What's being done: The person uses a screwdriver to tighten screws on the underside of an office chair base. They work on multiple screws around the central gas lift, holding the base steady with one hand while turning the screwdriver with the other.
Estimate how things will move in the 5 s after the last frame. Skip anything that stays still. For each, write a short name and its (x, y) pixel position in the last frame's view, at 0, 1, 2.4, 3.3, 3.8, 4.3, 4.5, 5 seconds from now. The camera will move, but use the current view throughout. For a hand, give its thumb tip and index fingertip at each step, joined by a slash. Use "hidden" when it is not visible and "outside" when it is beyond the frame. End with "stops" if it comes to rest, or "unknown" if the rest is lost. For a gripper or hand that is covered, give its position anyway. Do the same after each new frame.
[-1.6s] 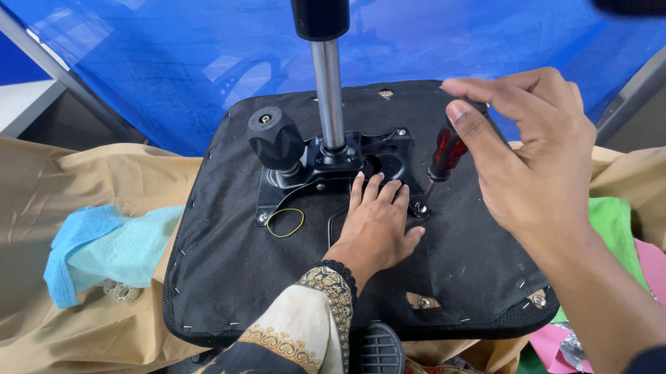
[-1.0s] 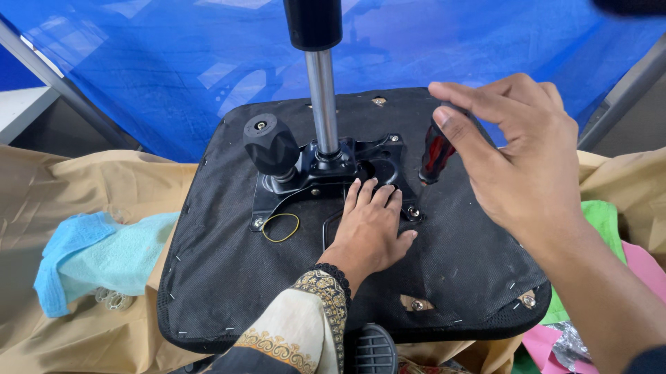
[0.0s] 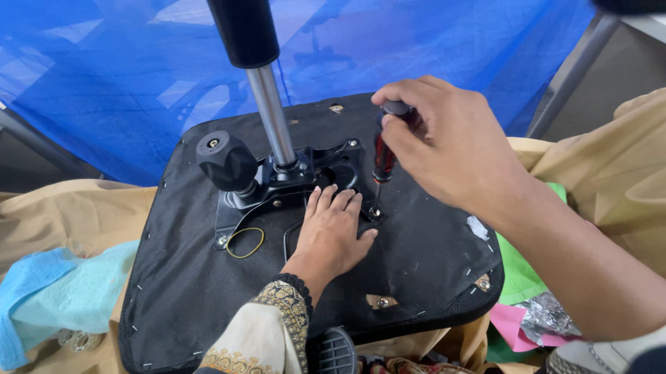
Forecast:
red and black screwdriver: (384, 162) (384, 173) (399, 155) (329, 141) (333, 145) (332, 145) (332, 139) (335, 138)
left hand: (374, 233)/(356, 192) (362, 226)/(338, 187) (368, 202)/(340, 169) (326, 171)/(340, 183) (328, 173)/(342, 184) (327, 173)/(341, 185) (325, 170)/(340, 180) (327, 168)/(342, 178)
right hand: (388, 121)/(380, 100) (350, 162)/(388, 128) (421, 151)/(420, 135) (377, 211)/(385, 193) (367, 204)/(373, 202) (382, 203)/(380, 196) (379, 212)/(374, 203) (331, 288)/(323, 234)

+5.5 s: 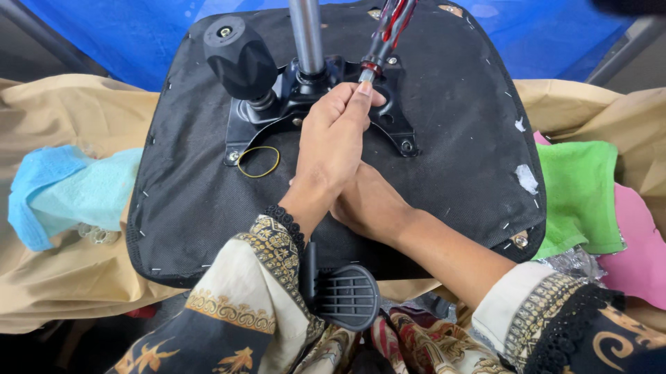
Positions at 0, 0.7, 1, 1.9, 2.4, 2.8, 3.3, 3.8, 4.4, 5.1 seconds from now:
red and black screwdriver: (378, 50) (322, 65) (267, 64) (185, 73) (177, 70) (174, 70) (151, 74) (112, 106) (131, 132) (151, 138)
small silver screw: hidden (330, 103) (286, 119) (222, 125) (222, 115) (209, 106) (180, 108) (141, 140) (159, 158) (173, 162)
left hand: (367, 84)/(382, 100) (326, 112)/(324, 129) (292, 126)/(260, 142) (212, 123)/(190, 124) (206, 115)/(183, 114) (199, 111)/(181, 113) (178, 107)/(160, 118) (137, 140)/(124, 143) (134, 155)/(136, 155) (152, 162)/(155, 159)
right hand: (319, 191)/(310, 179) (337, 112)/(331, 94) (293, 123)/(291, 114) (220, 135)/(221, 120) (219, 124)/(228, 112) (206, 114)/(216, 102) (176, 113)/(181, 102) (142, 135)/(150, 131) (164, 153)/(166, 152) (175, 159)/(171, 158)

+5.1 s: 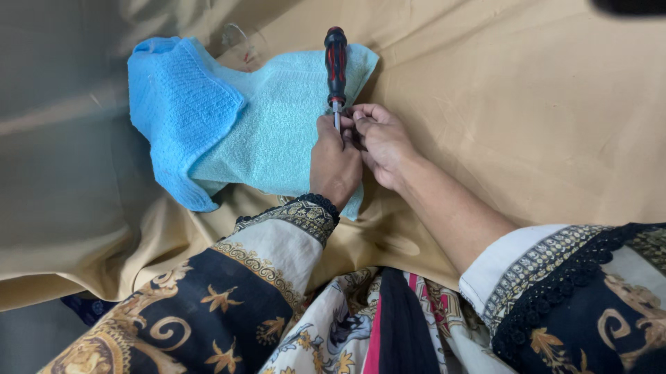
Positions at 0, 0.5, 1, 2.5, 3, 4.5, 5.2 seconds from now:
red and black screwdriver: (336, 83) (342, 91) (348, 100) outside hidden hidden hidden
small silver screw: (353, 121) (381, 129) hidden hidden hidden (425, 218) (425, 218)
left hand: (347, 131)/(343, 124) (347, 138)/(347, 128) (354, 143)/(352, 136) (578, 138)/(559, 137) outside outside outside
right hand: (358, 116)/(348, 113) (384, 119)/(383, 117) (376, 151)/(379, 142) outside unknown

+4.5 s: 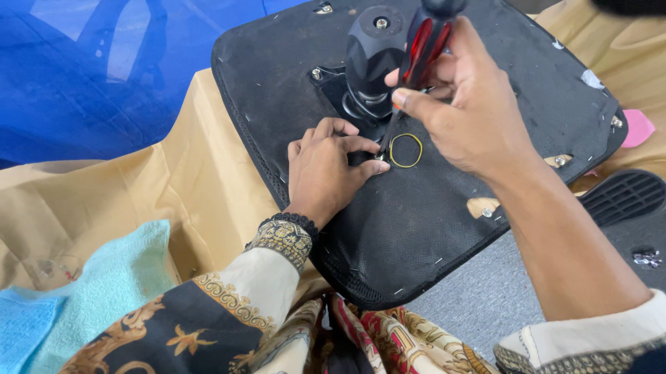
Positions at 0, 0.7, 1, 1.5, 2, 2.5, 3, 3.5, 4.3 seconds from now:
red and black screwdriver: (412, 73) (420, 84) (417, 84) (416, 85) (421, 85) (428, 82) stops
small silver screw: (380, 157) (386, 158) (388, 159) (387, 159) (394, 155) (401, 149) (398, 152) (401, 154) (404, 154)
right hand: (400, 97)/(419, 44) (453, 28)/(456, 23) (466, 0)/(474, 10) outside/(462, 25) outside/(472, 19) outside/(450, 4) outside/(480, 25) outside/(475, 12) outside/(474, 17)

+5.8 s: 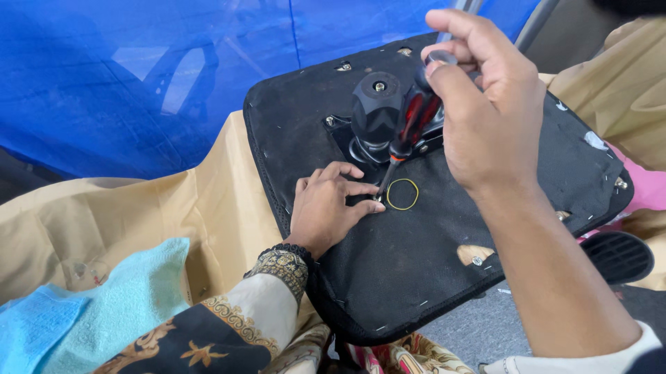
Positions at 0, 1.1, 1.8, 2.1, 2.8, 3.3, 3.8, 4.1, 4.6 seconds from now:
red and black screwdriver: (408, 133) (390, 132) (394, 147) (396, 150) (412, 137) (417, 144) stops
right hand: (435, 62)/(428, 17) (384, 76)/(381, 48) (412, 133)/(387, 103) (373, 151)/(377, 104) (429, 133)/(397, 105) (405, 124)/(421, 119) (380, 111)/(436, 99) (398, 126)/(405, 99) (398, 126)/(413, 100)

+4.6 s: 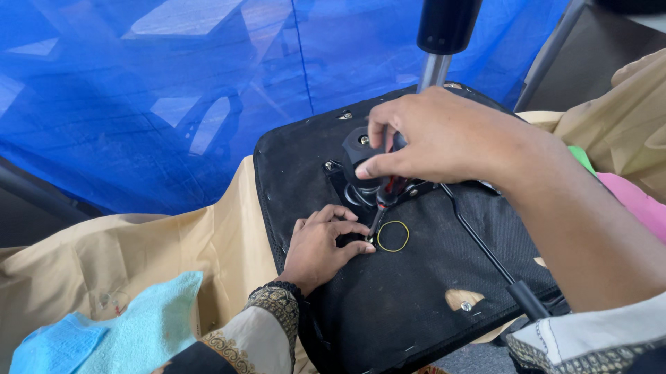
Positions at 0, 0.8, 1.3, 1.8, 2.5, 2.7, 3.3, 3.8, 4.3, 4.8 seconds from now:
red and black screwdriver: (390, 189) (385, 188) (392, 186) (372, 182) (366, 182) (363, 185) (366, 186) (384, 180) (377, 180) (382, 184)
right hand: (370, 174)/(389, 149) (390, 202)/(368, 170) (370, 160)/(404, 157) (356, 177)/(359, 130) (359, 185)/(352, 156) (348, 196)/(352, 170) (351, 172)/(345, 148) (367, 155)/(386, 126) (369, 175)/(363, 122) (366, 163)/(373, 142)

